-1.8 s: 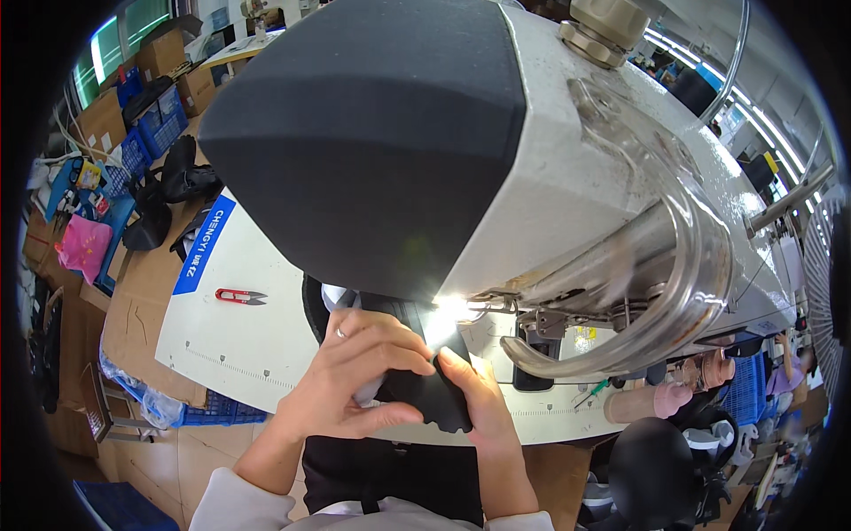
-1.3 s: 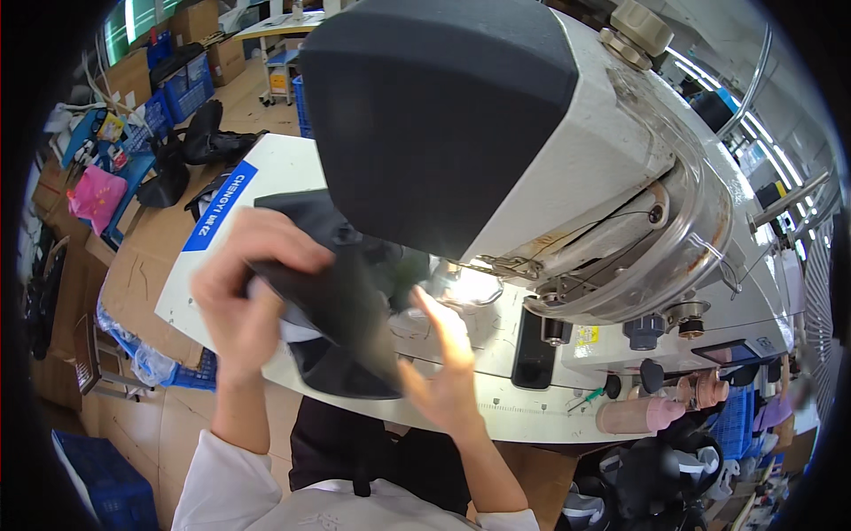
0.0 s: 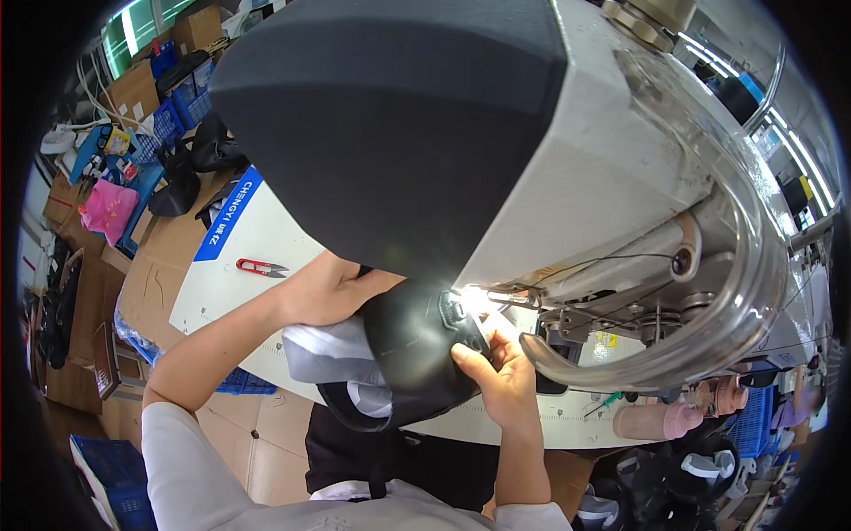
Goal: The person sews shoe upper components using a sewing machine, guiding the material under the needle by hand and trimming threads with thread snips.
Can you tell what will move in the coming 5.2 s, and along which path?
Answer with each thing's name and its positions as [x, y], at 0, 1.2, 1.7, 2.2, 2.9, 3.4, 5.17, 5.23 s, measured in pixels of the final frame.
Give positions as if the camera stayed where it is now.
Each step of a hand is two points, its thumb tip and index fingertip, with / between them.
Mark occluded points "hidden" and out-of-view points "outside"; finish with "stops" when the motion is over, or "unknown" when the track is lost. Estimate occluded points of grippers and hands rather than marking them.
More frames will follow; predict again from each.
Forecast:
black shoe upper with strap: [406, 348] [398, 332] [394, 344] [394, 342] [392, 334] [396, 325] [421, 360] [420, 358]
left hand: [402, 275]/[412, 269] [443, 317]/[409, 305] [440, 300]/[419, 302] [441, 292]/[418, 310] [437, 291]/[430, 305] [444, 272]/[424, 291] [435, 296]/[418, 300] [435, 293]/[422, 296]
right hand: [464, 353]/[466, 335] [434, 337]/[442, 333] [441, 338]/[450, 333] [441, 331]/[451, 321] [437, 338]/[448, 326] [437, 324]/[447, 314] [445, 373]/[479, 335] [444, 368]/[480, 331]

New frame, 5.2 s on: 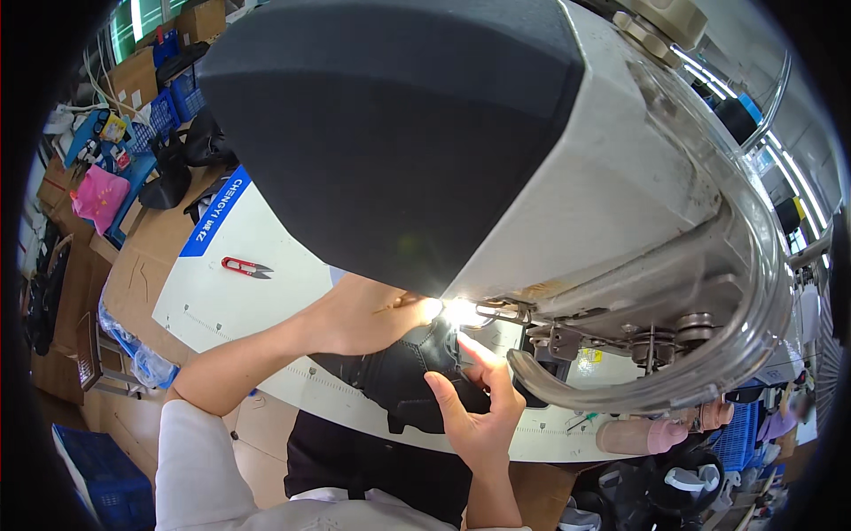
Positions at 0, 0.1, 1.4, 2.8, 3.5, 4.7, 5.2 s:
black shoe upper with strap: [406, 368] [404, 365] [402, 349] [417, 365] [401, 331] [407, 337] [384, 321]
left hand: [422, 304]/[404, 307] [422, 301]/[409, 303] [424, 282]/[430, 270] [404, 340]/[413, 325] [431, 386]/[457, 362] [412, 353]/[435, 331] [428, 372]/[453, 340]
right hand: [429, 382]/[464, 345] [428, 377]/[465, 341] [429, 347]/[465, 318] [460, 335]/[476, 320] [516, 299]/[506, 293] unknown

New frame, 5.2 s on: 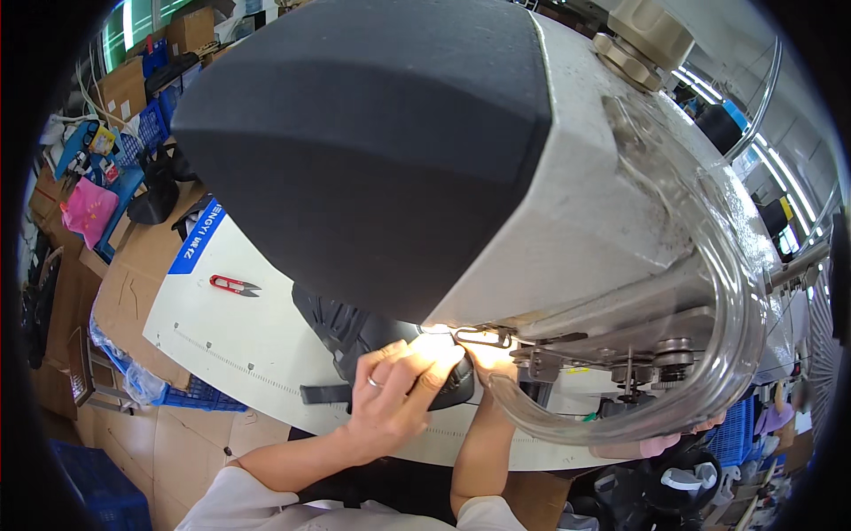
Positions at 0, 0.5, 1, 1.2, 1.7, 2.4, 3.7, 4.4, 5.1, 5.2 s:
black shoe upper with strap: [375, 339] [407, 352] [403, 345] [399, 336] [404, 347] [402, 336] [401, 360] [402, 351] [400, 338] [403, 339]
left hand: [421, 387]/[444, 356] [411, 375]/[437, 347] [391, 337]/[416, 318] [394, 321]/[410, 308] [400, 339]/[407, 323] [392, 322]/[404, 299] [403, 349]/[407, 339] [406, 338]/[407, 321] [408, 326]/[406, 305] [405, 323]/[405, 304]

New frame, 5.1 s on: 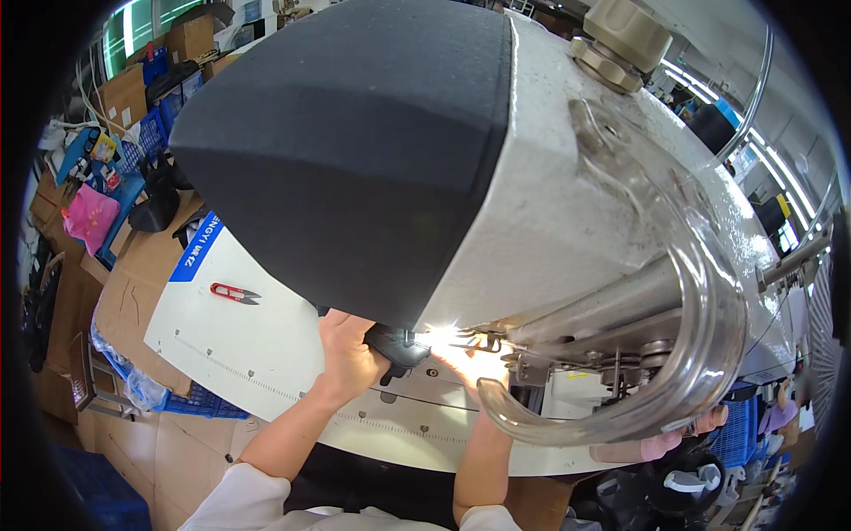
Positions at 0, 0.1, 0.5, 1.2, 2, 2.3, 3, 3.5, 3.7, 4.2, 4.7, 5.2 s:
black shoe upper with strap: [396, 345] [399, 346] [399, 339] [343, 304] [351, 444] [380, 425] [368, 402] [365, 402] [363, 397] [373, 391] [393, 419] [433, 450]
red thread snips: [235, 293] [235, 293] [235, 293] [235, 293] [235, 293] [235, 293] [235, 293] [235, 293] [235, 293] [235, 293] [235, 293] [303, 346]
left hand: [404, 333]/[401, 312] [401, 330]/[400, 311] [396, 317]/[397, 303] [312, 268]/[316, 225] [344, 389]/[359, 336] [405, 318]/[414, 296] [392, 298]/[403, 276] [385, 293]/[396, 271] [393, 286]/[403, 264] [398, 274]/[407, 254] [312, 271]/[320, 257] [316, 351]/[321, 326]
right hand: [460, 346]/[464, 342] [456, 344]/[459, 340] [451, 343]/[454, 339] [493, 340]/[497, 334] [386, 407]/[399, 408] [438, 377]/[431, 373] [421, 372]/[431, 367] [425, 371]/[432, 363] [426, 369]/[433, 359] [443, 364]/[449, 356] [414, 423]/[431, 399] [439, 457]/[450, 420]

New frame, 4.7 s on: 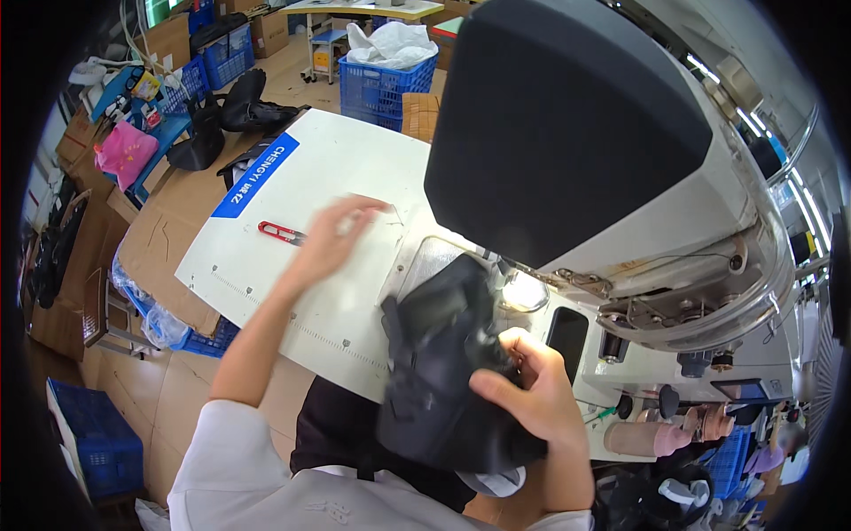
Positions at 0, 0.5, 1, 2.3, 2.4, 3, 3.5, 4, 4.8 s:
black shoe upper with strap: [449, 372] [480, 409] [512, 412] [514, 428] [513, 428] [496, 427] [500, 428] [513, 419] [506, 435]
red thread snips: [283, 234] [363, 291] [389, 341] [425, 387] [435, 390] [404, 343] [431, 339] [397, 361] hidden
left hand: [371, 219]/[380, 206] [372, 298]/[383, 272] [391, 354]/[403, 320] [426, 395]/[428, 376] [431, 399]/[436, 384] [403, 360]/[406, 339] [422, 345]/[424, 333] [401, 378]/[403, 350] [473, 387]/[488, 363]
right hand: [473, 377]/[488, 355] [487, 416]/[499, 380] [463, 452]/[475, 422] [499, 454]/[504, 413] [494, 455]/[500, 416] [456, 498]/[454, 475] [455, 502]/[453, 476] [514, 435]/[515, 398] [584, 431]/[590, 424]

